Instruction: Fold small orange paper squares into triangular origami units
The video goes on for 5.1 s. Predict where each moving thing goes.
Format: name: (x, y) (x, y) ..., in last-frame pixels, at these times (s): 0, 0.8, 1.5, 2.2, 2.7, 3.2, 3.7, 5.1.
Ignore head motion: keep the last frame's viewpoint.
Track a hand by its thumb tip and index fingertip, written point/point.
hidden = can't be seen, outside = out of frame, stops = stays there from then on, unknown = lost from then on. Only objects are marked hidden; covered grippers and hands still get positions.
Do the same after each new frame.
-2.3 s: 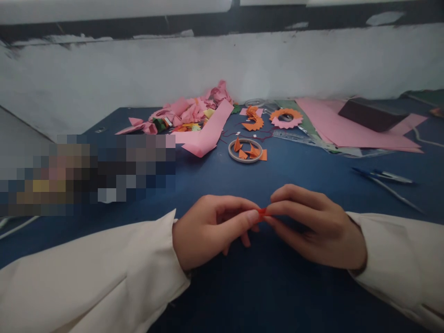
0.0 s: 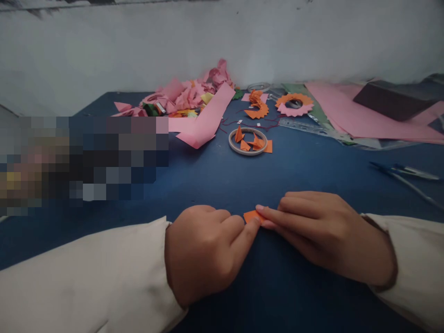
small orange origami paper: (255, 218) (256, 216) (256, 214) (257, 214) (260, 215) (260, 220) (261, 228) (258, 219)
left hand: (251, 231)/(256, 225) (250, 226)/(251, 224) (247, 227)/(254, 219) (243, 234)/(253, 221) (247, 225)/(255, 214) (251, 219)/(250, 228) (248, 221)/(249, 229) (253, 237)/(256, 225)
right hand: (270, 221)/(261, 217) (269, 222)/(260, 216) (270, 223)/(261, 214) (271, 250)/(261, 227) (280, 236)/(287, 238) (268, 251)/(269, 228) (292, 245)/(278, 244) (272, 235)/(265, 221)

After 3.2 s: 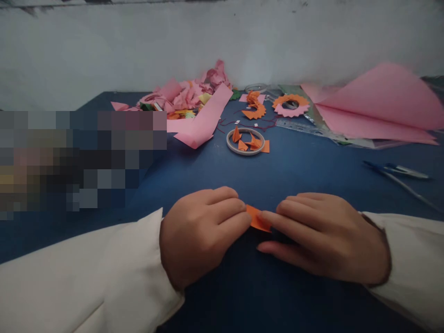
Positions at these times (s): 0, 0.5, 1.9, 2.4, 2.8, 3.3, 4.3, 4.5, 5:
left hand: (248, 217)/(247, 226) (246, 219)/(246, 228) (250, 235)/(253, 223) (248, 228)/(245, 220) (246, 225)/(245, 217) (246, 222)/(247, 216) (242, 218)/(241, 221) (244, 215)/(241, 220) (248, 225)/(250, 219)
right hand: (265, 248)/(266, 226) (288, 242)/(275, 242) (269, 233)/(262, 220) (268, 226)/(268, 216) (268, 225)/(264, 214) (270, 222)/(259, 212) (269, 218)/(258, 209) (272, 224)/(259, 221) (268, 225)/(260, 218)

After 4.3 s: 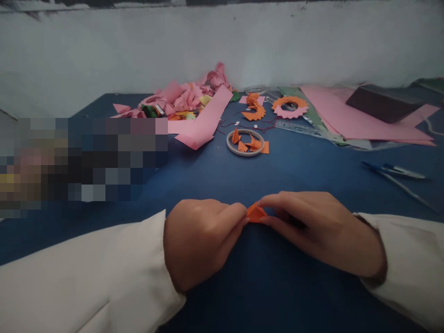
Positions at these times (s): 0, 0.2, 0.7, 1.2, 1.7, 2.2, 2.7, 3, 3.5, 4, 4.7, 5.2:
small orange origami paper: (256, 214) (254, 212) (254, 211) (254, 212) (253, 213) (253, 212) (255, 212) (257, 213) (261, 219) (264, 238) (265, 236) (265, 234)
left hand: (243, 217)/(241, 220) (244, 214)/(241, 220) (248, 224)/(250, 218) (249, 233)/(250, 219) (250, 240)/(249, 220) (243, 242)/(244, 223) (247, 241)/(249, 225) (247, 228)/(245, 224) (246, 221)/(247, 230) (258, 236)/(248, 238) (250, 242)/(253, 243) (256, 243)/(252, 242)
right hand: (269, 218)/(257, 209) (272, 223)/(258, 221) (268, 225)/(260, 218) (268, 224)/(262, 219) (269, 223)/(261, 217) (269, 224)/(263, 217) (267, 243)/(258, 220) (277, 238)/(293, 247) (276, 225)/(269, 222) (273, 239)/(279, 242) (273, 226)/(282, 236) (272, 232)/(286, 242)

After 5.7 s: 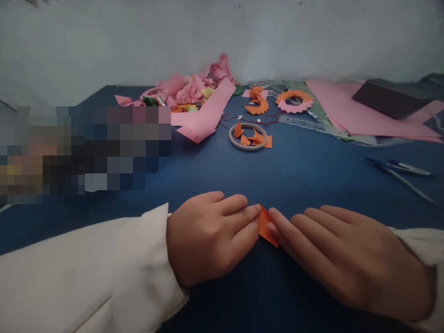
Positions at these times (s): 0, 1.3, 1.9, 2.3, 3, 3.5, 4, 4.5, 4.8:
left hand: (256, 229)/(255, 227) (257, 228)/(256, 227) (264, 239)/(263, 232) (265, 239)/(265, 234) (266, 240)/(265, 235) (265, 239)/(265, 234) (264, 241)/(261, 235) (265, 239)/(265, 234) (266, 240)/(266, 235)
right hand: (292, 236)/(272, 220) (273, 261)/(269, 227) (287, 272)/(272, 237) (295, 236)/(270, 221) (286, 225)/(263, 212) (282, 221)/(256, 203) (300, 233)/(273, 229) (300, 236)/(273, 230) (286, 229)/(265, 219)

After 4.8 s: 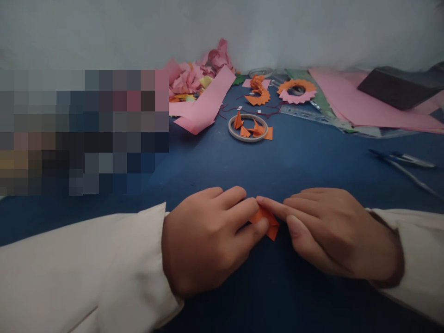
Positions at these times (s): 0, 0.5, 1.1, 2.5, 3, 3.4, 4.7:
left hand: (264, 232)/(264, 226) (264, 231)/(264, 226) (258, 231)/(257, 228) (254, 230)/(282, 225) (256, 228)/(272, 227) (262, 223)/(268, 227) (254, 229)/(265, 223)
right hand: (285, 221)/(264, 211) (287, 216)/(262, 206) (300, 257)/(290, 259) (283, 233)/(279, 237) (285, 235)/(280, 239) (287, 235)/(284, 243) (286, 238)/(288, 245)

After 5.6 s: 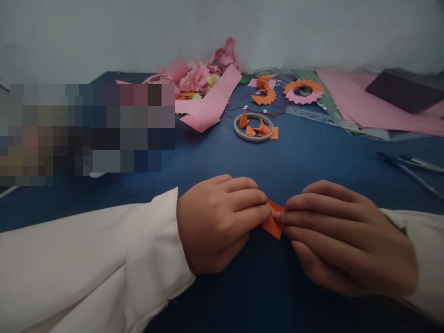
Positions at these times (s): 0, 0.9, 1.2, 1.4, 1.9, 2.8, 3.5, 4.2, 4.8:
left hand: (253, 224)/(271, 216) (266, 211)/(262, 213) (269, 219)/(269, 217) (271, 224)/(274, 218) (270, 225)/(274, 223) (262, 225)/(267, 223) (262, 224)/(271, 215) (258, 214)/(265, 206) (254, 208)/(265, 201)

